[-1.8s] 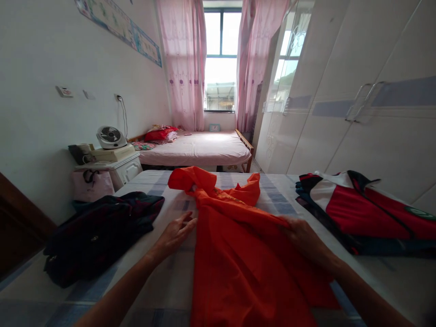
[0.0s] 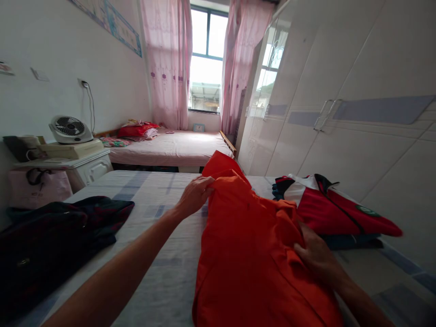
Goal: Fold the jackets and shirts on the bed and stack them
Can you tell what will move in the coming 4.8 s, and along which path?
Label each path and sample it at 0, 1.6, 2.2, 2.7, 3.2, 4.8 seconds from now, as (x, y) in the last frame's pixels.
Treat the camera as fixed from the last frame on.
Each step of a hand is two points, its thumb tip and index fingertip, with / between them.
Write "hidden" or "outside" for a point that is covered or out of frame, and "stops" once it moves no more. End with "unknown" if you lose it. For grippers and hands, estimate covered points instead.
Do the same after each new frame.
orange jacket: (252, 250) (212, 252) (224, 266) (219, 261) (208, 245) (203, 224)
left hand: (213, 189)/(216, 188) (105, 238)/(122, 227) (168, 214)/(162, 220) (183, 212)/(184, 219) (176, 168)/(176, 179) unknown
right hand: (296, 239)/(294, 217) (292, 242)/(288, 218) (286, 225)/(287, 220) (269, 207)/(268, 216) (265, 192)/(262, 192) (274, 220)/(273, 214)

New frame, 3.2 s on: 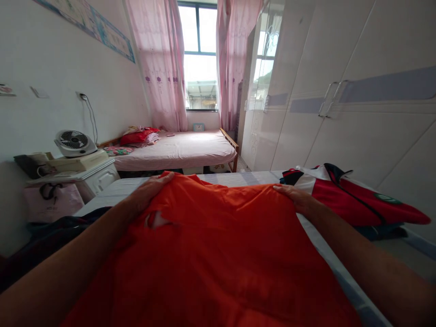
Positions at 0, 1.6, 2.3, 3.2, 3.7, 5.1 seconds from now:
orange jacket: (218, 250) (211, 227) (209, 225) (198, 228) (193, 220) (220, 228)
right hand: (273, 188)/(269, 188) (284, 216)/(283, 210) (266, 227)/(269, 213) (197, 180)/(205, 187) (216, 167)/(210, 159) (255, 189)/(253, 184)

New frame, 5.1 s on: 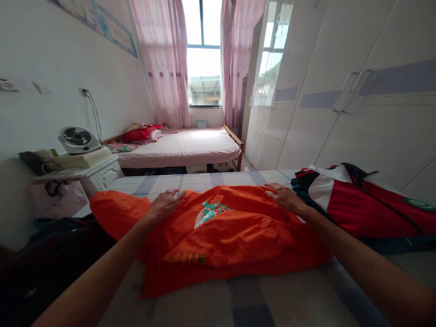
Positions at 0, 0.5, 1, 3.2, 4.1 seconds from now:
orange jacket: (228, 234) (224, 231) (229, 235) (232, 250) (227, 246)
left hand: (187, 193)/(184, 199) (202, 198)/(210, 197) (229, 254)/(227, 258) (153, 203)/(150, 199) (205, 189)/(205, 180)
right hand: (266, 191)/(263, 185) (240, 176)/(236, 175) (206, 215)/(218, 214) (306, 210)/(297, 204) (262, 193)/(260, 185)

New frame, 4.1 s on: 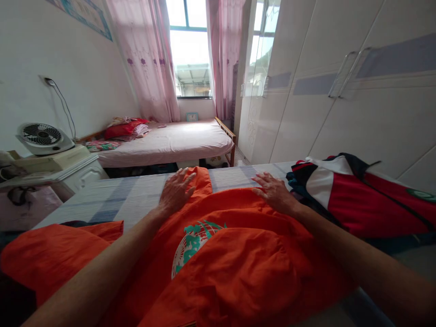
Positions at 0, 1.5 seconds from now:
orange jacket: (218, 254) (214, 267)
left hand: (192, 190)/(192, 179) (155, 251)/(166, 247)
right hand: (257, 191)/(254, 182) (289, 208)/(286, 210)

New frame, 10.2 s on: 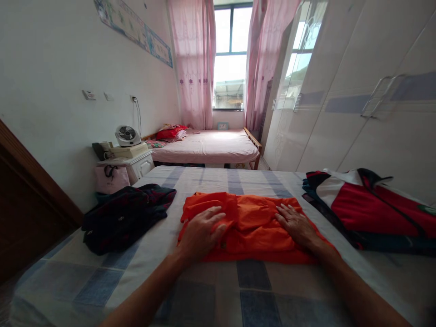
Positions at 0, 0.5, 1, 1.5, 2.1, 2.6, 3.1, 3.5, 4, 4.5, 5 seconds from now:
orange jacket: (249, 227) (246, 229) (233, 220) (262, 228) (257, 227) (253, 234) (248, 224) (248, 234) (249, 237) (245, 238) (247, 241)
left hand: (222, 225)/(223, 213) (194, 216)/(195, 222) unknown

